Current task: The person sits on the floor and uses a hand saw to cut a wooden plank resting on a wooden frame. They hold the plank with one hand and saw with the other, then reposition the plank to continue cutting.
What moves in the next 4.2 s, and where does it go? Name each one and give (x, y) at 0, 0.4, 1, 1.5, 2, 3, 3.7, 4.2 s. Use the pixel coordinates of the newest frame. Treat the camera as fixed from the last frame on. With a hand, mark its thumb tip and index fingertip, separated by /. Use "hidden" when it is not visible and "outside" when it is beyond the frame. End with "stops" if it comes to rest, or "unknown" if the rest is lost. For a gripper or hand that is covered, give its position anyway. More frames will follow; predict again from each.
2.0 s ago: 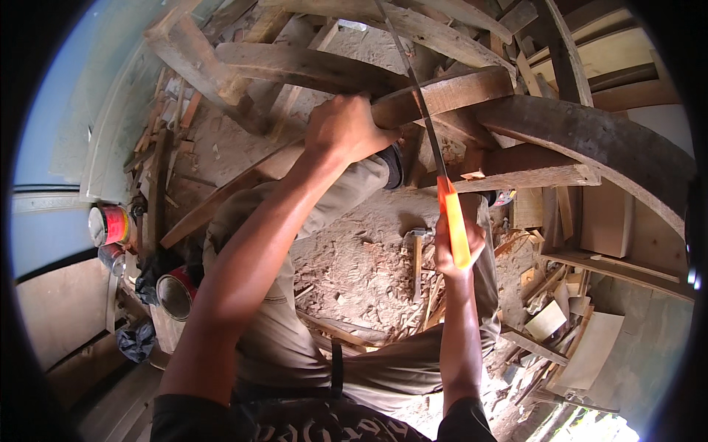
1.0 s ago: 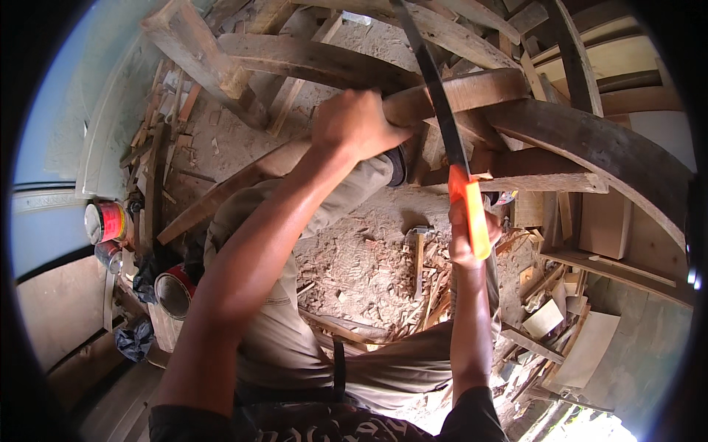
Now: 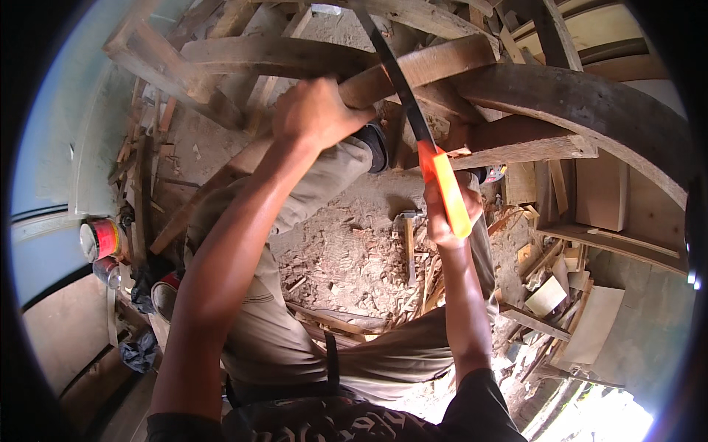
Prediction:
hand saw with orange handle: (416, 117) (433, 155) (415, 104) (415, 119) (432, 170) (425, 259) (413, 183) (414, 146)
long wooden plank: (308, 122) (309, 119) (310, 118) (308, 118) (302, 118) (269, 124) (278, 135) (274, 144)
left hand: (373, 116)/(337, 97) (372, 117)/(333, 101) (376, 116)/(339, 94) (370, 116)/(334, 96) (364, 113)/(327, 99) (375, 93)/(317, 64) (366, 89)/(325, 78) (367, 94)/(329, 85)
right hand: (429, 199)/(430, 185) (442, 226)/(448, 233) (431, 190)/(427, 178) (427, 202)/(428, 194) (439, 236)/(444, 225) (414, 318)/(416, 319) (425, 282)/(426, 280) (436, 225)/(434, 230)

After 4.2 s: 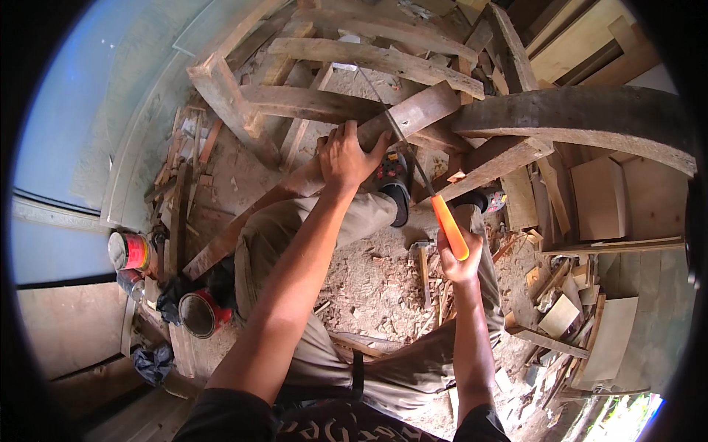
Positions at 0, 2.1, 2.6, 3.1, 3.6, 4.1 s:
hand saw with orange handle: (421, 172) (422, 165) (418, 159) (412, 152) (419, 157) (415, 145)
left hand: (385, 137)/(357, 130) (394, 140)/(359, 135) (378, 131)/(358, 134) (370, 128)/(358, 137) stops
right hand: (442, 232)/(442, 237) (442, 234)/(443, 234) (438, 233)/(441, 228) (431, 222)/(434, 217) (439, 214)/(437, 214) (434, 210)/(433, 206)

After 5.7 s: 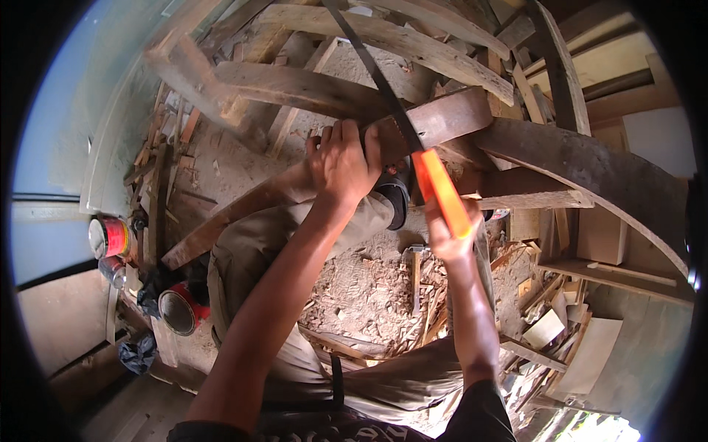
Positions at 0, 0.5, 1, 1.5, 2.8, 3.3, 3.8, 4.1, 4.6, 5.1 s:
hand saw with orange handle: (407, 130) (408, 134) (406, 142) (423, 164) (446, 191) (436, 281) (429, 265) (411, 267) (428, 279) (421, 279)
long wooden plank: (310, 175) (316, 169) (312, 170) (314, 170) (305, 169) (312, 165) (316, 154) (299, 133) (303, 149) (292, 148)
left hand: (373, 134)/(356, 140) (370, 129)/(355, 136) (367, 130)/(352, 136) (371, 129)/(355, 138) (358, 120)/(345, 126) (402, 192)/(416, 168) (349, 174)/(356, 135) (307, 164)/(291, 107) (312, 178)/(307, 124) (313, 172)/(284, 125)
right hand: (431, 217)/(431, 216) (426, 200)/(428, 207) (427, 219)/(431, 221) (440, 226)/(439, 229) (443, 273)/(445, 267) (410, 345)/(408, 349) (400, 342)/(402, 341) (390, 338)/(392, 334) (399, 341)/(400, 338) (401, 340)/(402, 339)

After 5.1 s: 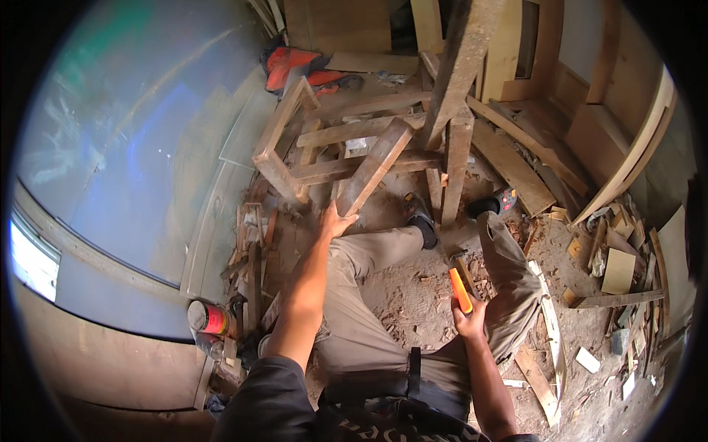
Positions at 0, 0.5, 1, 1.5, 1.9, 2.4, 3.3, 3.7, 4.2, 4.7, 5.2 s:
hand saw with orange handle: (444, 245) (438, 245) (440, 255) (445, 249) (443, 249) (444, 252) (429, 247) (418, 244) (408, 224) (414, 225) (421, 228)
long wooden plank: (341, 210) (294, 215) (275, 202) (311, 201) (318, 216) (329, 202) (331, 205) (329, 203) (329, 205) (325, 206) (324, 209)
left hand: (358, 219)/(332, 200) (313, 200)/(286, 172) (310, 171)/(282, 133) (328, 211)/(312, 176) (335, 219)/(322, 200) (345, 205)/(328, 184) (356, 204)/(334, 189) (338, 172)/(337, 183) stops
right hand: (455, 303)/(457, 303) (453, 298)/(454, 299) (456, 303)/(455, 297) (460, 308)/(461, 310) (451, 320)/(460, 322) (450, 321)/(455, 326) (437, 317)/(441, 320) (435, 298)/(436, 296) (424, 284)/(430, 285) (428, 271)/(436, 278) (433, 276)/(440, 283)

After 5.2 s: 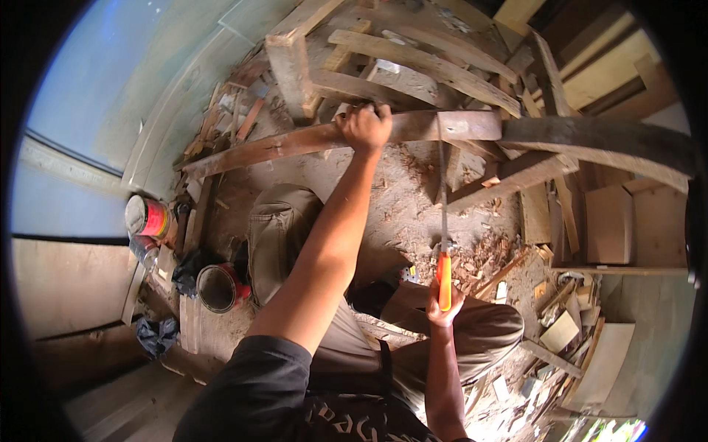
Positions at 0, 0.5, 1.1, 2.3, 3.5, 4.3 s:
hand saw with orange handle: (445, 221) (443, 224) (443, 206) (437, 162) (441, 167) (430, 219)
long wooden plank: (337, 135) (349, 133) (352, 133) (352, 134) (360, 133) (363, 137)
right hand: (434, 280)/(436, 289) (429, 308)/(429, 304) (435, 287)/(434, 283) (433, 231)/(435, 230) (436, 236)/(435, 234) (425, 290)/(428, 287)

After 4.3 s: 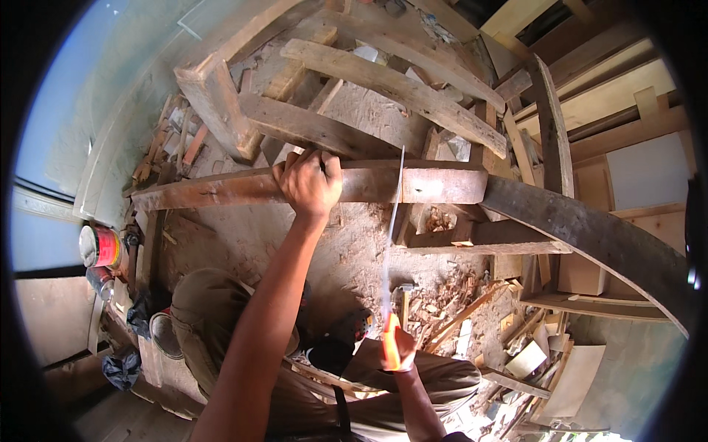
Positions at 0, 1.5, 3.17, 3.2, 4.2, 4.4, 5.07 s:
hand saw with orange handle: (386, 271) (409, 199) (419, 213) (415, 194) (403, 288) (406, 181) (407, 187)
right hand: (379, 348)/(382, 345) (399, 278)/(400, 289) (408, 304)/(411, 300) (412, 289)/(414, 288) (388, 376)/(391, 375) (390, 271)/(391, 273) (384, 267)/(386, 278)

